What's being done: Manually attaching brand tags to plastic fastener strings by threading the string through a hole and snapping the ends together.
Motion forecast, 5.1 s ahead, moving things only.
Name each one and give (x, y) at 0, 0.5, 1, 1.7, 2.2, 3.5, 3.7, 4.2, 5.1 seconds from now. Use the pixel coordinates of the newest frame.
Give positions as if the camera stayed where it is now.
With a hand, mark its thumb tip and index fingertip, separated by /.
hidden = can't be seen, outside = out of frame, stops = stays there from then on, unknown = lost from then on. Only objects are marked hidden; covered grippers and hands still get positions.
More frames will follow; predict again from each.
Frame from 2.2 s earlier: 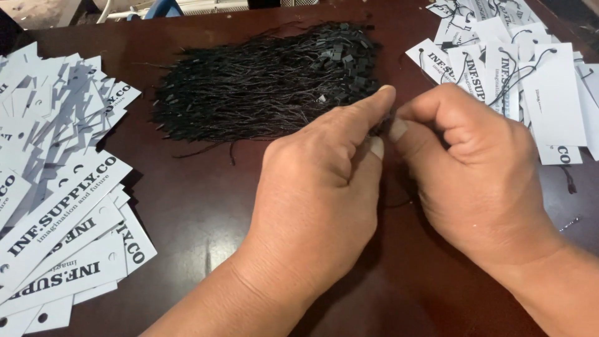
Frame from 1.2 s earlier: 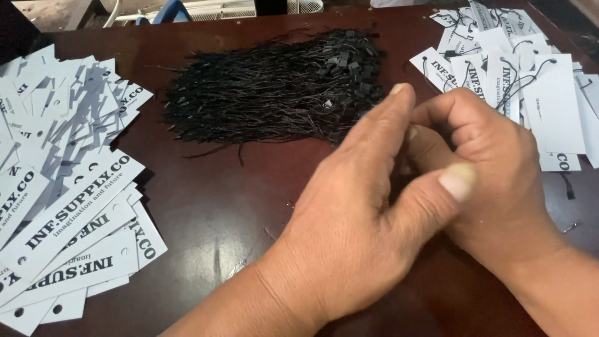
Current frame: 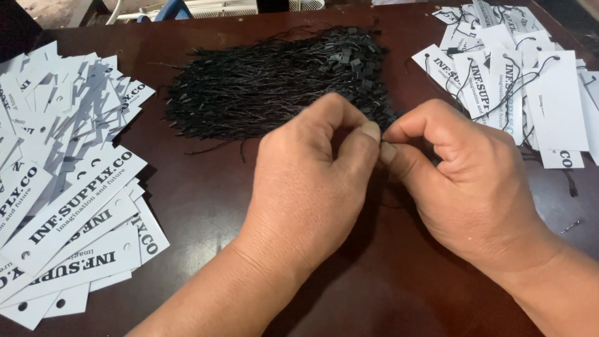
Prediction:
white INF.SUPPLY.CO paper tag: (19, 195) (19, 195) (26, 185) (245, 120) (339, 165) (388, 153) (376, 126) (365, 189) (410, 203)
black fastener string: (383, 142) (384, 183) (381, 187) (385, 185) (392, 174) (404, 159) (406, 157) (393, 132) hidden
left hand: (363, 131)/(366, 151) (226, 100)/(218, 96) (68, 179)/(22, 176) (251, 55)/(238, 52) (325, 100)/(309, 126) (391, 162)/(391, 166) (381, 146)/(377, 117) (375, 146)/(400, 131) (386, 125)/(383, 149)
right hand: (383, 147)/(393, 147) (397, 136)/(396, 138) (394, 137)/(391, 139) (399, 135)/(396, 137) (399, 135)/(399, 145) (411, 118)/(423, 125) (429, 105)/(436, 112) (400, 132)/(404, 140) (388, 134)/(391, 142)

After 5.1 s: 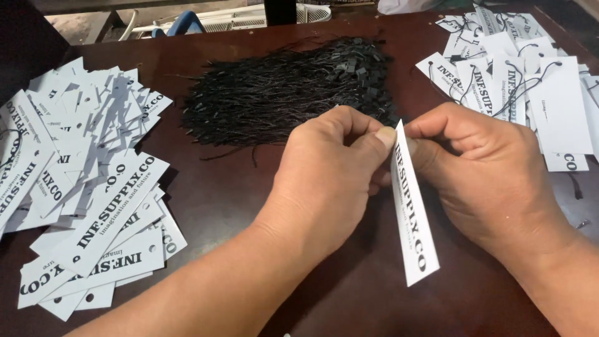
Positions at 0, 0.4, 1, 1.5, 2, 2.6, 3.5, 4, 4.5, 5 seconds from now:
white INF.SUPPLY.CO paper tag: (412, 204) (427, 211) (421, 167) (455, 130) (490, 106) (553, 80) (525, 92) stops
black fastener string: hidden hidden (392, 121) (426, 131) (454, 120) (495, 111) (500, 88) stops
left hand: (390, 131)/(387, 154) (376, 136)/(368, 155) (308, 112)/(300, 120) (356, 173)/(347, 186) (381, 179)/(393, 163) (375, 176)/(386, 166) (283, 114)/(293, 112) (297, 121)/(309, 121) (303, 128)/(316, 130) (307, 129)/(320, 133)
right hand: (392, 140)/(395, 147) (408, 160)/(390, 165) (417, 131)/(430, 91) (453, 120)/(468, 88) (490, 109)/(504, 90) (564, 108)/(560, 79) (405, 143)/(390, 133) (391, 155)/(385, 133) (396, 152)/(394, 131) (405, 151)/(400, 146)

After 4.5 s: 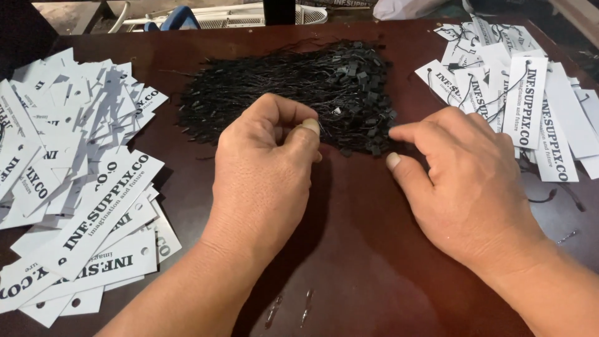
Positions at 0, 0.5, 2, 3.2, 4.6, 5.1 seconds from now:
black fastener string: hidden (390, 154) (401, 159) (404, 147) (416, 136) (424, 132)
left hand: (305, 131)/(318, 133) (310, 132)/(323, 136) (327, 145)/(337, 154) (331, 148)/(340, 156) (384, 136)/(377, 146) (346, 137)/(360, 139)
right hand: (396, 157)/(394, 136) (404, 156)/(400, 151) (418, 146)/(416, 146) (420, 142)/(418, 139) (432, 141)/(444, 109) (464, 130)/(452, 104)

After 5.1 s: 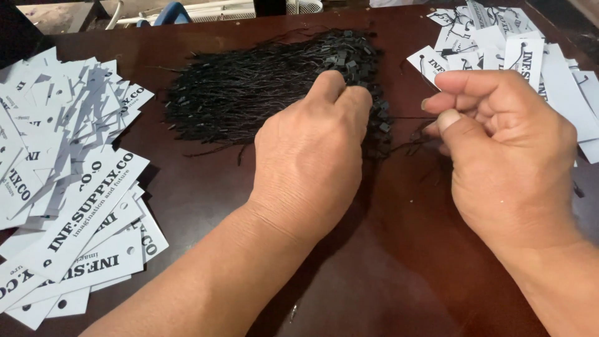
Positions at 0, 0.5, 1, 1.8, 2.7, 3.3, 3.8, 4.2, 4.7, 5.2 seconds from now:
white INF.SUPPLY.CO paper tag: (89, 211) (89, 211) (89, 211) (89, 211) (89, 211) (89, 211) (89, 211) (122, 167) (116, 192) (99, 157)
black fastener string: (412, 118) (413, 143) (390, 130) (405, 116) (411, 145) (407, 142) (390, 152) stops
left hand: (332, 126)/(346, 128) (352, 117)/(351, 123) (357, 125)/(352, 132) (331, 131)/(345, 131) (335, 127)/(358, 117) (397, 137)/(403, 85) (237, 90)/(230, 83) (153, 159)/(96, 189) (121, 140)/(132, 129) (67, 92)/(68, 92)
right hand: (452, 114)/(440, 88) (438, 118)/(427, 90) (399, 131)/(401, 139) (438, 111)/(426, 120) (446, 120)/(443, 100) (398, 147)/(400, 146) (404, 142)/(408, 150) (403, 141)/(405, 148) stops

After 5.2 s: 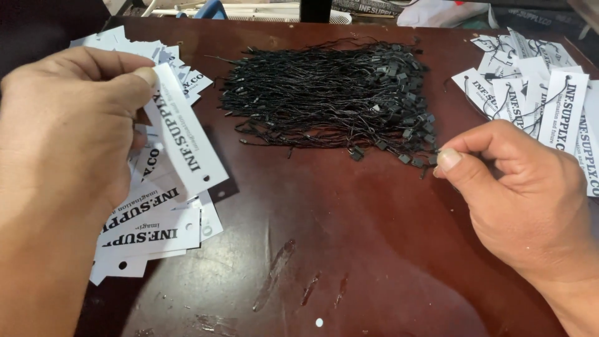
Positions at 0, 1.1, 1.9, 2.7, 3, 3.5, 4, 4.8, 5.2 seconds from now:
white INF.SUPPLY.CO paper tag: (183, 131) (483, 128) (519, 127) (519, 126) (519, 126) (509, 124) (505, 167) (514, 170) (539, 160)
black fastener string: (432, 164) (534, 128) (552, 127) (547, 103) (560, 111) (544, 112) (539, 110) (530, 106) (528, 94)
left hand: (152, 70)/(154, 70) (415, 165)/(410, 140) (471, 162)/(520, 136) (494, 157)/(522, 130) (480, 160)/(521, 131) (464, 155)/(510, 130) (509, 134)/(519, 142) (476, 103)/(464, 118) (448, 83)/(446, 94)
right hand: (450, 153)/(449, 160) (502, 120)/(500, 132) (536, 136)/(535, 137) (528, 140)/(527, 142) (544, 134)/(544, 138) (530, 138)/(539, 137) (510, 143)/(512, 142) (513, 147)/(507, 148) (545, 137)/(579, 106)

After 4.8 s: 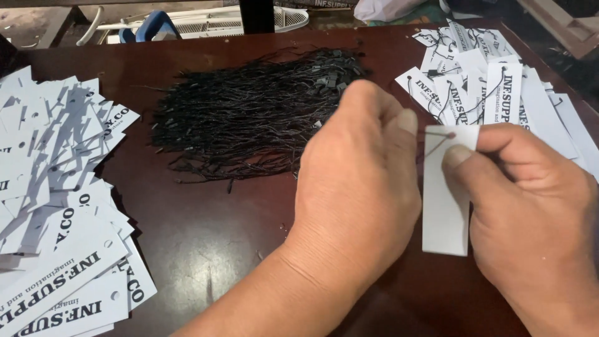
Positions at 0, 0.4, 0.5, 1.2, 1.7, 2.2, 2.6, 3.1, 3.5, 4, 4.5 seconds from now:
white INF.SUPPLY.CO paper tag: (446, 190) (474, 170) (491, 160) (550, 119) (561, 125) (548, 135) stops
black fastener string: (432, 145) (430, 132) (441, 135) (501, 134) (520, 130) (503, 147) stops
left hand: (405, 118)/(397, 133) (375, 99)/(372, 113) (381, 108)/(379, 120) (475, 220)/(467, 225) (463, 211)/(456, 220) (437, 153)/(433, 167) (286, 125)/(293, 126) (227, 122)/(233, 117) (236, 126)/(247, 125) (239, 126)/(246, 123) (245, 134)/(251, 129)
right hand: (454, 153)/(448, 153) (485, 137)/(513, 102) (498, 128)/(526, 108) (567, 117)/(572, 90) (588, 113)/(593, 85) (537, 123)/(536, 104) (479, 137)/(469, 124) (377, 178)/(361, 174) (383, 181)/(371, 184) (328, 256)/(307, 181) (321, 254)/(307, 190)

